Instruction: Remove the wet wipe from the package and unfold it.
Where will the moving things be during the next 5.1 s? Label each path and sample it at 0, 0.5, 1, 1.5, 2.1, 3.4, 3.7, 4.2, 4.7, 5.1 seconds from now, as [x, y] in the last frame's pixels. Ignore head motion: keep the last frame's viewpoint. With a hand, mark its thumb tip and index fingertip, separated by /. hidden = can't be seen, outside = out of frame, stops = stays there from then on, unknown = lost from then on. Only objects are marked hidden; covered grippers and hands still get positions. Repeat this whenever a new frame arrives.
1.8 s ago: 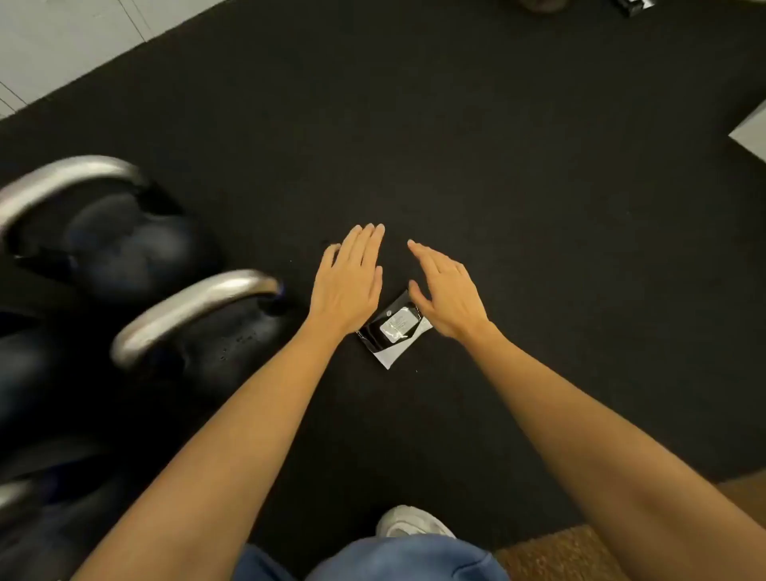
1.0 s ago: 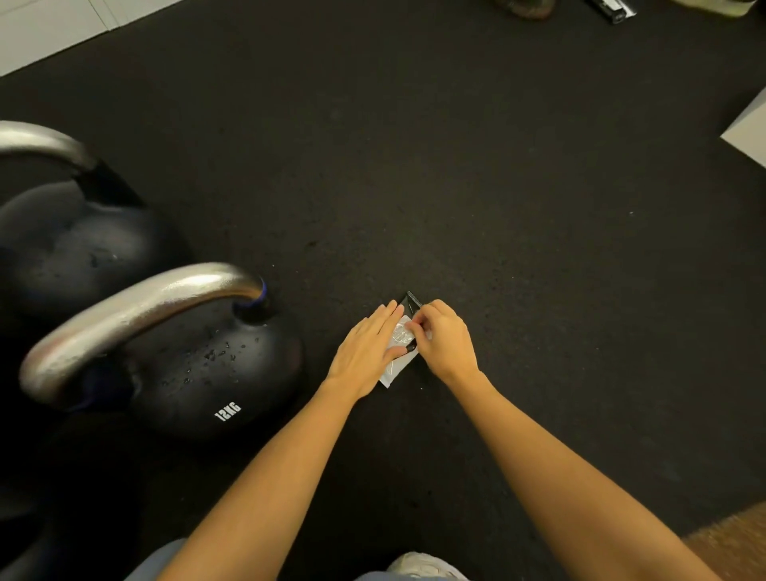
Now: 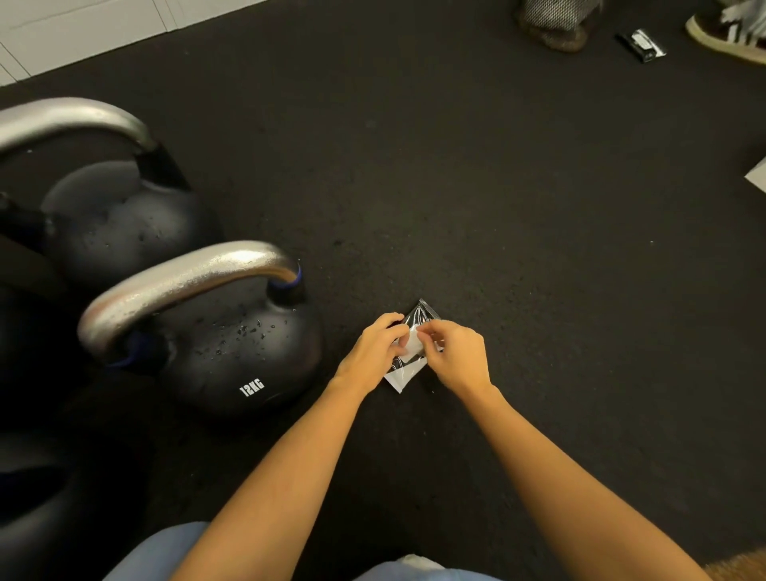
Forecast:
white wet wipe: [414, 343] [408, 343] [411, 338] [429, 310] [450, 295] outside outside outside outside outside
black and white wet wipe package: [405, 346] [403, 346] [403, 344] [408, 347] [408, 339] [315, 409] [315, 409] hidden hidden hidden
left hand: [399, 345]/[402, 345] [402, 349]/[403, 319] [400, 353]/[406, 320] [395, 366]/[409, 331] [423, 369]/[424, 328] outside outside outside outside outside
right hand: [422, 334]/[417, 330] [422, 334]/[416, 333] [431, 329]/[427, 332] [447, 304]/[444, 305] [471, 297]/[467, 298] outside outside outside outside outside

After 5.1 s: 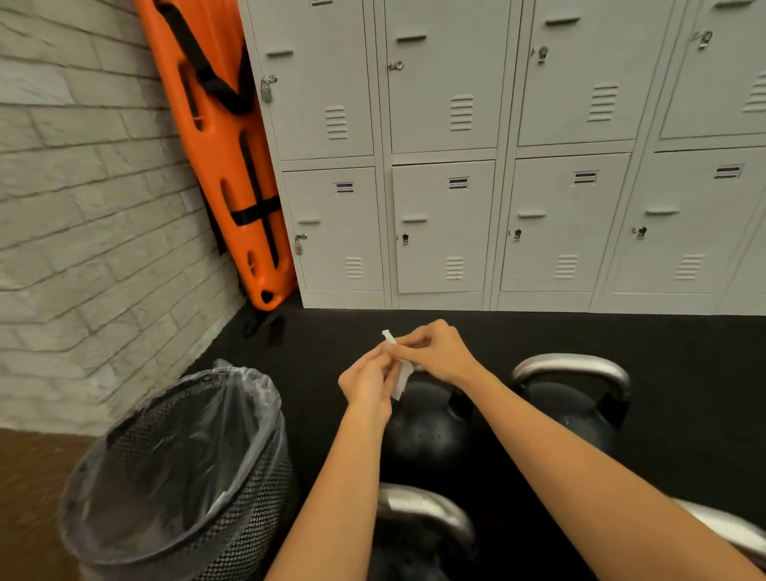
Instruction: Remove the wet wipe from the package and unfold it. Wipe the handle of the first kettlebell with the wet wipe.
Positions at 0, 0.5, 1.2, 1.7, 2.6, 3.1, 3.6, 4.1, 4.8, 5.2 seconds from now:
white wet wipe: [399, 365] [404, 355] [408, 355] [414, 349] [418, 313] [396, 366] [386, 374] [387, 366] [383, 367] [380, 366]
left hand: [396, 353]/[392, 349] [378, 349]/[380, 343] [420, 347]/[408, 354] [390, 342]/[393, 348] [357, 366]/[364, 354] [362, 387]/[375, 372] [361, 400]/[373, 386] [362, 403]/[366, 379] [365, 409]/[371, 383] [367, 407]/[374, 388]
right hand: [390, 347]/[388, 342] [415, 323]/[410, 327] [416, 326]/[414, 330] [427, 314]/[424, 321] [416, 305]/[411, 318] [390, 394]/[371, 377] [386, 407]/[373, 394] [380, 392]/[367, 376] [370, 396]/[359, 383] [362, 394]/[356, 380]

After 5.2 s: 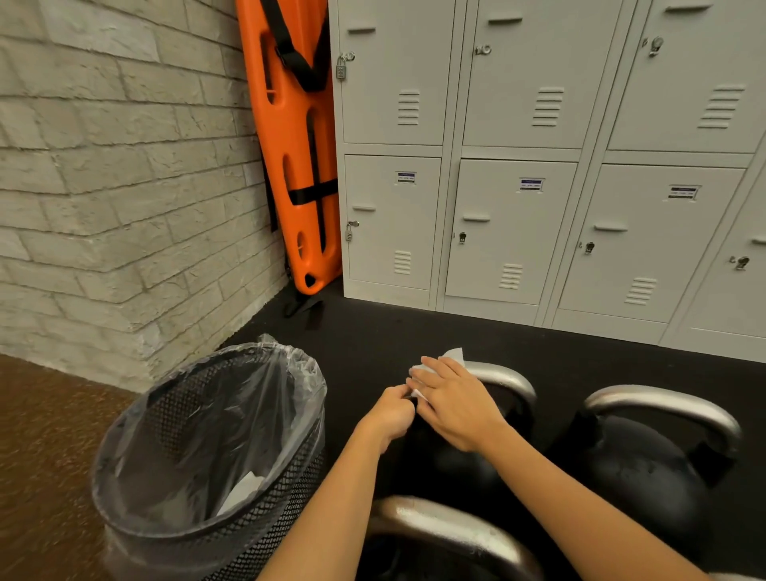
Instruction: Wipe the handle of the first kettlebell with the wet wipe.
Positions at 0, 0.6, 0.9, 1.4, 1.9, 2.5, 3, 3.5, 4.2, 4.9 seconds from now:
white wet wipe: [437, 368] [438, 368] [427, 379] [425, 366] [453, 353] [432, 374] [464, 381] [455, 365] [437, 380] [486, 370]
left hand: [414, 411]/[423, 391] [405, 410]/[414, 388] [395, 404]/[403, 384] [426, 384]/[419, 340] [425, 402]/[426, 362] [416, 409]/[422, 370] [415, 413]/[420, 370] [412, 406]/[425, 370] [434, 395]/[432, 330] [473, 386]/[482, 344]
right hand: [415, 396]/[406, 379] [425, 404]/[416, 393] [428, 378]/[414, 364] [423, 363]/[436, 384] [456, 350]/[470, 370] [432, 372]/[422, 365] [456, 415]/[436, 383] [429, 381]/[418, 355] [430, 378]/[415, 364] [521, 393]/[525, 351]

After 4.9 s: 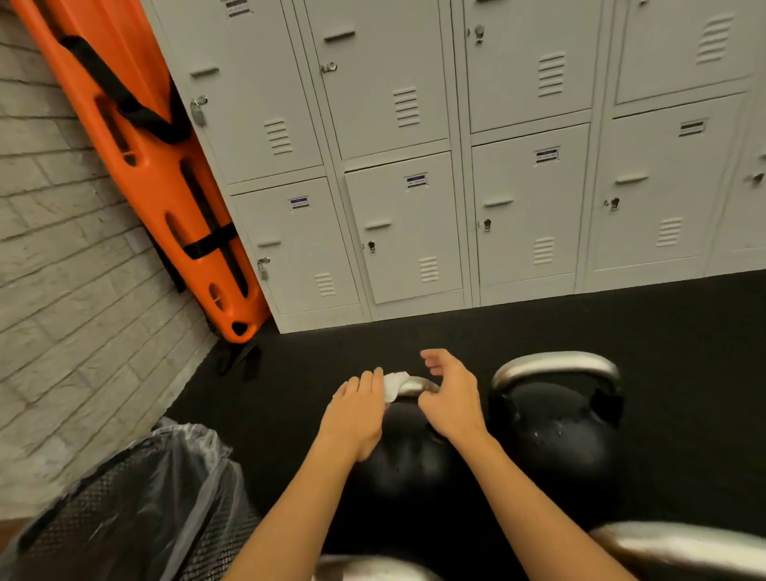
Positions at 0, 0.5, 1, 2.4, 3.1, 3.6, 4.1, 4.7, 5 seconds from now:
white wet wipe: [391, 385] [397, 390] [430, 395] [435, 388] [431, 387] [428, 386] [447, 395] [453, 403] [433, 390]
left hand: [382, 405]/[382, 359] [387, 411]/[387, 357] [400, 415]/[433, 360] [429, 398]/[432, 365] [442, 410]/[440, 385] [423, 391]/[420, 371] [436, 397]/[437, 379] [443, 412]/[445, 381] [421, 391]/[429, 372]
right hand: [425, 398]/[421, 355] [429, 406]/[439, 375] [434, 410]/[438, 385] [433, 420]/[444, 397] [438, 424]/[439, 415] [436, 421]/[449, 399] [434, 422]/[442, 407] [438, 424]/[446, 412] [434, 420]/[448, 400]

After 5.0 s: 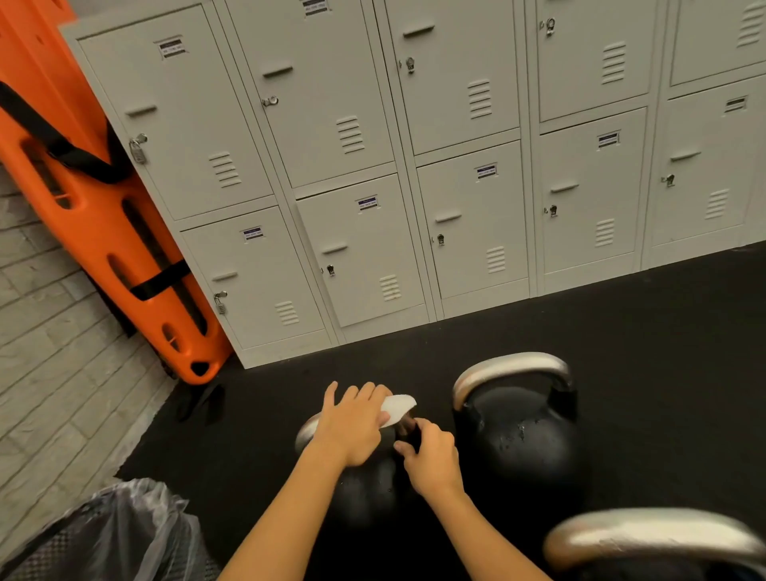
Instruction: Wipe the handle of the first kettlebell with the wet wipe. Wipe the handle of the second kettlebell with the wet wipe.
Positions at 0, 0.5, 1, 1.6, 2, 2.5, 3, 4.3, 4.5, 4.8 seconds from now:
white wet wipe: [395, 407] [406, 413] [367, 410] [358, 331] [428, 315] [493, 335] [477, 366] [467, 366] [458, 376] [466, 388]
left hand: [383, 410]/[390, 389] [393, 427]/[402, 389] [352, 425]/[363, 383] [346, 340]/[360, 339] [438, 309]/[418, 292] [434, 390]/[432, 375] [454, 405]/[458, 388] [453, 403]/[463, 386] [454, 400]/[465, 387] [458, 404]/[473, 391]
right hand: [400, 438]/[412, 416] [402, 440]/[412, 426] [399, 439]/[411, 429] [387, 341]/[386, 352] [408, 338]/[423, 337] [499, 347]/[493, 339] [474, 362]/[473, 370] [465, 363]/[473, 377] [454, 369]/[454, 374] [470, 399]/[464, 401]

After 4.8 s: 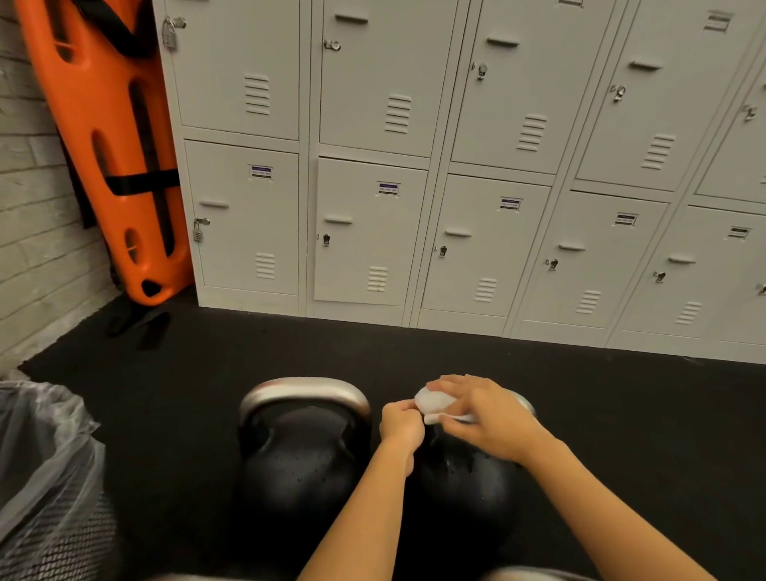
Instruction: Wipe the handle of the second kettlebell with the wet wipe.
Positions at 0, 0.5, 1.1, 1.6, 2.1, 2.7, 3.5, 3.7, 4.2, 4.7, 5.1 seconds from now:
white wet wipe: [437, 404] [422, 416] [426, 415] [429, 393] [424, 389] [432, 395] [444, 397] [417, 401] [436, 400] [450, 392] [504, 395]
left hand: [421, 416]/[440, 408] [419, 413]/[433, 413] [419, 416]/[421, 410] [419, 419]/[432, 415] [411, 416]/[416, 409] [413, 414]/[414, 409] [414, 413]/[415, 409] [413, 411]/[415, 405] [423, 416]/[421, 409] [457, 402]/[441, 348] [493, 412]/[492, 362]
right hand: [438, 416]/[429, 416] [426, 429]/[412, 409] [428, 420]/[412, 407] [428, 395]/[425, 400] [430, 380]/[447, 398] [433, 377]/[459, 401] [441, 382]/[463, 403] [416, 404]/[427, 422] [433, 390]/[443, 399] [455, 398]/[446, 405] [532, 415]/[527, 377]

